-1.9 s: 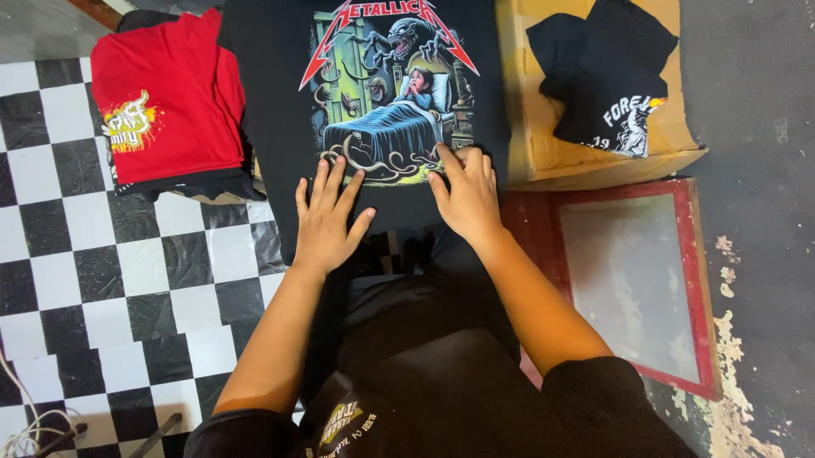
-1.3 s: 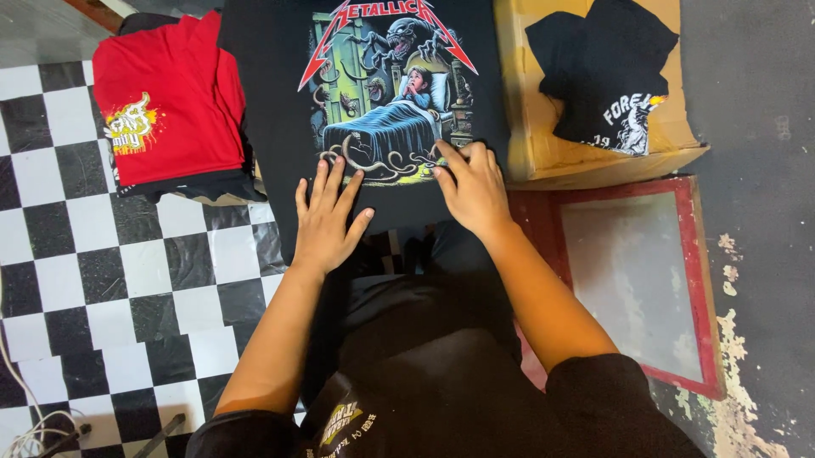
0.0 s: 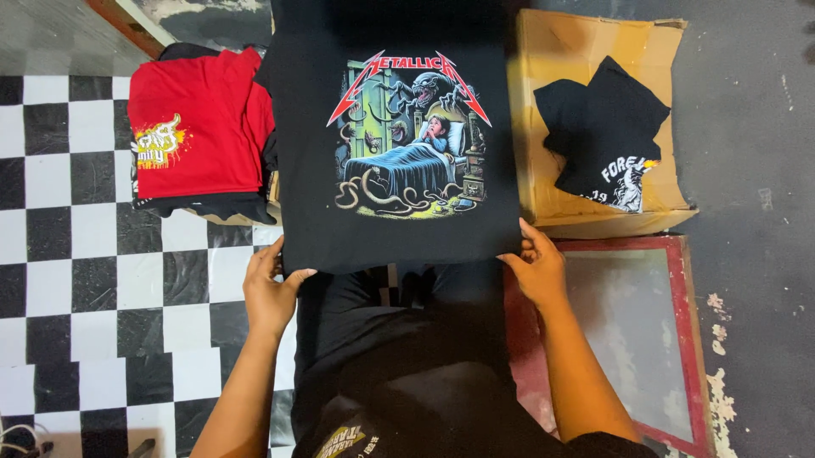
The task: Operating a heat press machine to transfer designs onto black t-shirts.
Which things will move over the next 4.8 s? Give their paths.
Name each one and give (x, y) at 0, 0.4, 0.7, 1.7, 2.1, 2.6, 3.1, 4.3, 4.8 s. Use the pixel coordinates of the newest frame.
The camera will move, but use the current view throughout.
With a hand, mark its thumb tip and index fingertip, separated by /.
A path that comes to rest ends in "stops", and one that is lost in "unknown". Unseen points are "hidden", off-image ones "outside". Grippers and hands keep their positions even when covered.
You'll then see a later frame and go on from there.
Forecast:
black Metallica t-shirt: (400, 142) (396, 113) (392, 83) stops
left hand: (313, 271)/(281, 238) (310, 236)/(275, 201) (304, 207)/(272, 172) (304, 205)/(272, 171) (307, 204)/(275, 172) (306, 204)/(273, 171) (306, 203)/(274, 171) (305, 201)/(274, 167) (352, 174)/(330, 139)
right hand: (500, 259)/(519, 224) (498, 222)/(519, 185) (495, 186)/(515, 153) (495, 186)/(515, 152) (494, 186)/(513, 151) (494, 186)/(512, 155) (493, 186)/(512, 155) (492, 186)/(512, 156) (483, 156)/(500, 127)

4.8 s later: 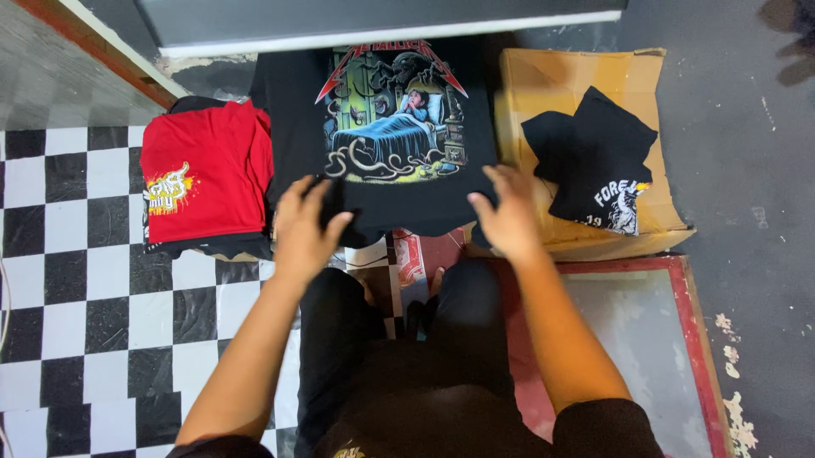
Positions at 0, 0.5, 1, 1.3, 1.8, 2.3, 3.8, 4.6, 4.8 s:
black Metallica t-shirt: (387, 131) (397, 153) (398, 159) (395, 99) (397, 13) (397, 13) (397, 13) hidden hidden
heat press upper plate with lever handle: (388, 15) (388, 15) (388, 15) (388, 15) (388, 15) (389, 19) (397, 80) (401, 151) (401, 154)
left hand: (349, 217)/(329, 186) (392, 209)/(376, 175) (392, 230)/(374, 204) (399, 166)/(388, 145) outside unknown
right hand: (472, 196)/(486, 169) (435, 199)/(447, 169) (467, 206)/(465, 184) (479, 140)/(469, 122) outside unknown

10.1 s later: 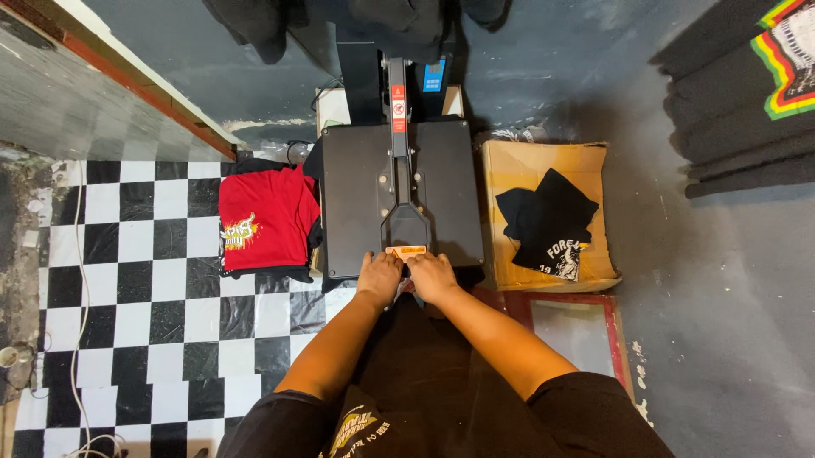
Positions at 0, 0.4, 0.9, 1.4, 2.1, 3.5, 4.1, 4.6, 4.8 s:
heat press upper plate with lever handle: (402, 197) (402, 196) (401, 196) (400, 189) (398, 181) (395, 175) (394, 168) stops
left hand: (391, 271)/(397, 264) (392, 269)/(397, 262) (391, 267)/(396, 262) (395, 272)/(396, 258) (382, 142)/(376, 113) (354, 38)/(339, 31) (339, 117)/(288, 53) (351, 174)/(310, 121) (349, 211)/(314, 164)
right hand: (411, 275)/(411, 266) (412, 275)/(410, 264) (413, 274)/(411, 264) (417, 276)/(414, 259) (412, 136)/(406, 113) (396, 42)/(395, 13) (407, 124)/(423, 67) (412, 170)/(428, 118) (416, 203)/(430, 161)

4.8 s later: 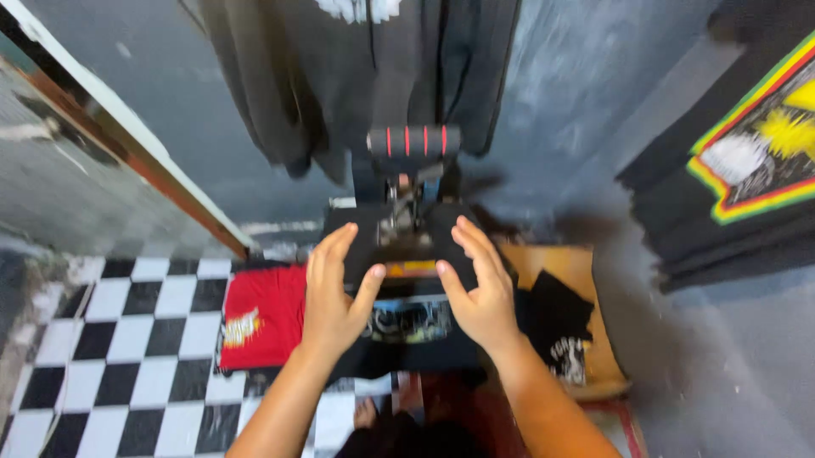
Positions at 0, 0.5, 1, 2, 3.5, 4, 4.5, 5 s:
black Metallica t-shirt: (405, 333) (405, 333) (399, 313) (403, 319) (402, 340) stops
left hand: (381, 270)/(356, 227) (367, 346)/(363, 336) (328, 363)/(321, 348) (322, 391)/(309, 389) (380, 384)/(370, 353) (380, 384)/(370, 353) (381, 383)/(370, 352) (348, 412)/(339, 382)
right hand: (440, 263)/(454, 227) (450, 339)/(452, 333) (454, 363)/(475, 348) (475, 386)/(487, 378) (406, 378)/(416, 350) (385, 366)/(392, 340) (388, 368)/(405, 338) (453, 409)/(465, 386)

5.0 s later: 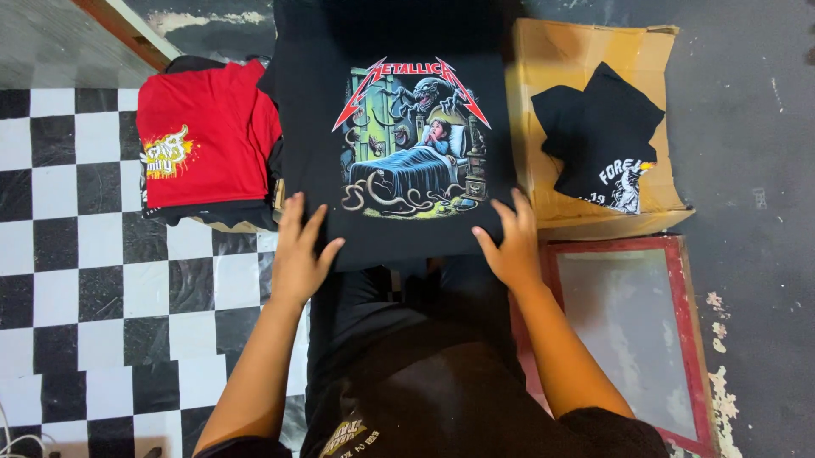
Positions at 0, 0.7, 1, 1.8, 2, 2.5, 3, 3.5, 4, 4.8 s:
black Metallica t-shirt: (402, 140) (403, 143) (399, 116) (398, 95) (399, 92) (399, 90) (398, 100) (399, 87) (400, 110) (406, 70)
left hand: (341, 242)/(325, 206) (323, 267)/(296, 232) (320, 231)/(290, 195) (317, 208)/(290, 172) (318, 205)/(291, 169) (322, 207)/(292, 167) (390, 196)/(385, 161) (376, 186)/(364, 155) (391, 177)/(382, 149) (412, 138)/(399, 119)
right hand: (475, 231)/(492, 201) (499, 254)/(518, 218) (497, 213)/(518, 178) (496, 188)/(517, 155) (496, 188)/(516, 155) (489, 196)/(515, 149) (423, 207)/(433, 154) (435, 177)/(447, 147) (432, 177)/(439, 151) (464, 110)/(459, 90)

